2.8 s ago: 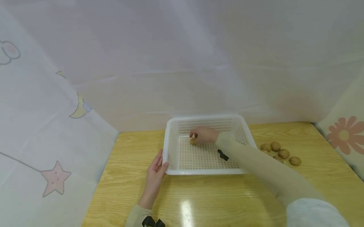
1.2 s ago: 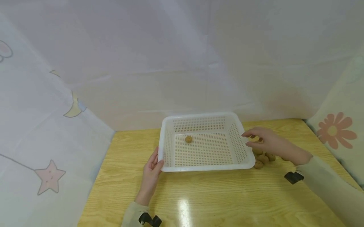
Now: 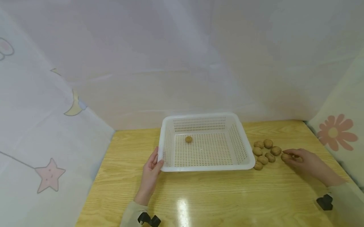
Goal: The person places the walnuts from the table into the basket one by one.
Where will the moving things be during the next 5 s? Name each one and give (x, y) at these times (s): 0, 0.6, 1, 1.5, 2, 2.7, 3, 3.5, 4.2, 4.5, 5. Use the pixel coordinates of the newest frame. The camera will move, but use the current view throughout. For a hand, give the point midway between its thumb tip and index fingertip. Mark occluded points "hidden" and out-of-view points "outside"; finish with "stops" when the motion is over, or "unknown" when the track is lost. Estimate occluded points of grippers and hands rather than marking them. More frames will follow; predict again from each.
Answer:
brown walnut: (286, 158) (286, 156) (276, 151) (262, 144) (235, 136) (208, 131) (203, 131) (198, 137) stops
right hand: (289, 158) (288, 157) (283, 153) (266, 145) (239, 138) (210, 133) (205, 133) (200, 138) (201, 136) (205, 135) (215, 134)

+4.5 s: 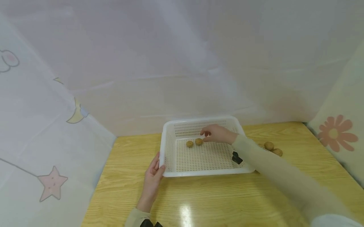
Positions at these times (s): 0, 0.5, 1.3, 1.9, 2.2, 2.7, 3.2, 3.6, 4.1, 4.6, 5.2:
brown walnut: (278, 152) (278, 152) (278, 152) (278, 152) (278, 152) (278, 153) (279, 152) (275, 150) (265, 145) (245, 138) (225, 134)
right hand: (205, 139) (216, 138) (256, 146) (276, 151) (279, 153) (281, 153) (282, 152) (277, 151) (267, 146) (248, 139) (227, 135)

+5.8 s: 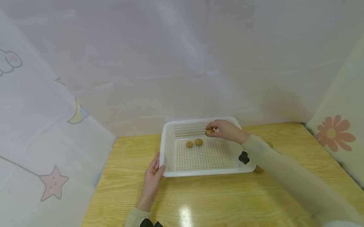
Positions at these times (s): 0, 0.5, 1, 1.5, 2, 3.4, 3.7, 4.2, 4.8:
brown walnut: (209, 132) (205, 134) (206, 139) stops
right hand: (211, 133) (207, 135) (207, 139) (211, 135) (219, 134) (271, 144) stops

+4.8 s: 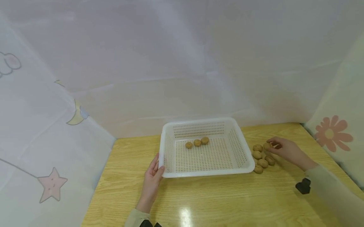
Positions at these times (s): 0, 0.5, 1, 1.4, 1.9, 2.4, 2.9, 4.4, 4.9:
brown walnut: (267, 146) (263, 143) (246, 138) (231, 137) (215, 136) (204, 141) (202, 145) (205, 147) (205, 147)
right hand: (272, 146) (267, 143) (250, 139) (234, 138) (218, 137) (206, 141) (204, 147) (229, 138) (248, 144)

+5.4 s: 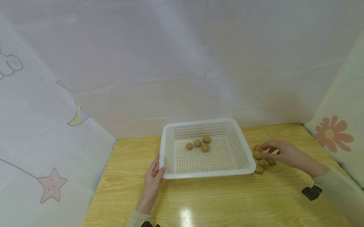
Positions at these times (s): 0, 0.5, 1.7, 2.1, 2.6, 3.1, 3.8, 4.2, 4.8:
brown walnut: (271, 161) (270, 160) (271, 157) (267, 153) (254, 147) (231, 143) (208, 141) (201, 143) (199, 149)
right hand: (266, 153) (274, 160) (275, 159) (272, 154) (259, 149) (235, 145) (212, 143) (203, 144) (201, 150)

